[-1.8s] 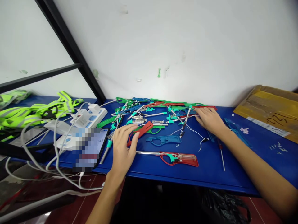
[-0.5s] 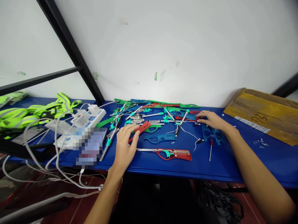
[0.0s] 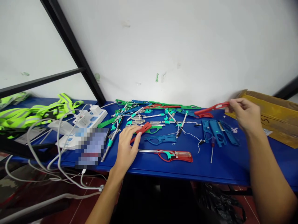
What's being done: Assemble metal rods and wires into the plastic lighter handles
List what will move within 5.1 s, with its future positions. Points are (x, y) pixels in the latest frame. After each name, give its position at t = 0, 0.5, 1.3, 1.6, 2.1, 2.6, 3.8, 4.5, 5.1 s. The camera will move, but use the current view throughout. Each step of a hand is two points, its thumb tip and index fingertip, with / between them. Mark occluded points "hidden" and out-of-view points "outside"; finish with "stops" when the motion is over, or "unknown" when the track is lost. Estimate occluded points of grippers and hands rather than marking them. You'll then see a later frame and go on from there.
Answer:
red lighter body with metal rod: (176, 156) (176, 156) (176, 155) (172, 156) (171, 155) (171, 156) (171, 155) (178, 157) (181, 150)
red plastic handle cover: (213, 108) (173, 179) (178, 151) (175, 153) (173, 153) (173, 154) (173, 154) (181, 157) (185, 152)
left hand: (140, 132)/(142, 128) (183, 188)/(185, 186) (164, 164)/(165, 141) (160, 158)/(162, 145) (155, 152)/(157, 148) (156, 154)/(156, 151) (158, 153)/(156, 153) (172, 158)/(174, 152) (135, 136)/(130, 124)

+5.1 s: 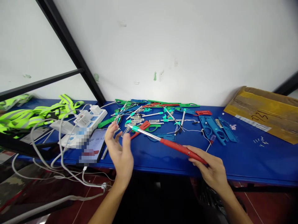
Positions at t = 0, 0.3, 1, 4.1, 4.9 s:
red lighter body with metal rod: (179, 148) (181, 150) (179, 153) (152, 140) (153, 141)
red plastic handle cover: (182, 149) (184, 150) (181, 153) (155, 142) (155, 142)
left hand: (132, 134)/(127, 123) (134, 132)/(143, 126) (162, 144)/(166, 148) (156, 137)/(158, 137) (158, 140)/(159, 138)
right hand: (190, 157)/(185, 148) (192, 155)/(184, 149) (188, 157)/(181, 156) unknown

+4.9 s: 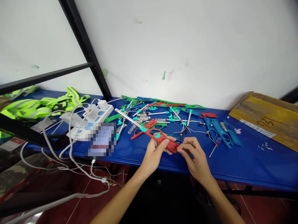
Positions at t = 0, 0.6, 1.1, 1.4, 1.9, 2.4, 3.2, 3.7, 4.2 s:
red lighter body with metal rod: (162, 139) (162, 140) (162, 140) (164, 142) (163, 141) (169, 147) (163, 143) stops
red plastic handle cover: (165, 141) (165, 141) (165, 141) (166, 142) (166, 144) (170, 149) (165, 144) stops
screwdriver with red and clear handle: (216, 146) (216, 146) (216, 146) (216, 146) (215, 146) (231, 148) (195, 147) (195, 147) (195, 152)
left hand: (169, 138)/(167, 136) (169, 140)/(167, 137) (169, 140)/(167, 137) (171, 142)/(169, 138) (168, 137)/(166, 136) (177, 146)/(173, 143) (171, 140)/(163, 137) stops
right hand: (180, 148)/(178, 150) (179, 148)/(176, 150) (177, 149)/(172, 141) (176, 148)/(170, 142) (218, 135)/(224, 136) (237, 135)/(232, 129) (191, 145)/(198, 136) (192, 147)/(199, 138) (200, 154)/(196, 144)

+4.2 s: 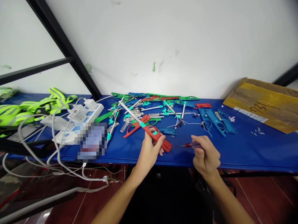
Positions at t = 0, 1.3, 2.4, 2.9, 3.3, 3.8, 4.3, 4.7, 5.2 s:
screwdriver with red and clear handle: (188, 146) (185, 145) (186, 145) (186, 149) (187, 147) (186, 147) (186, 147) (188, 148) (194, 147)
right hand: (193, 146)/(189, 137) (188, 142)/(187, 142) (189, 146)/(188, 143) (188, 153)/(192, 154) (189, 151)/(192, 151) (189, 150)/(189, 149) (188, 151)/(187, 148) (189, 153)/(186, 148) (197, 148)/(194, 146)

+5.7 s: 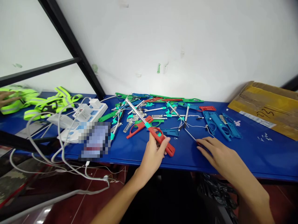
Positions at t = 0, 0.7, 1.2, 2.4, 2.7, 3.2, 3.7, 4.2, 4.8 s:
red lighter body with metal rod: (161, 140) (229, 125) (226, 133) (234, 141) (203, 137) (201, 138) (203, 138) (202, 140) (201, 139)
red plastic handle cover: (163, 142) (230, 129) (226, 136) (235, 143) (205, 139) (202, 139) (205, 140) (204, 142) (202, 141)
left hand: (169, 136)/(164, 137) (179, 149)/(175, 131) (179, 150)/(177, 134) (180, 150)/(181, 138) (181, 151)/(182, 141) stops
right hand: (200, 146)/(196, 140) (227, 131)/(227, 127) (230, 128)/(221, 132) (232, 143)/(225, 140) (201, 139)/(195, 133) (199, 139)/(193, 136) (200, 139)/(196, 140) (199, 141)/(196, 141) (199, 142)/(196, 140)

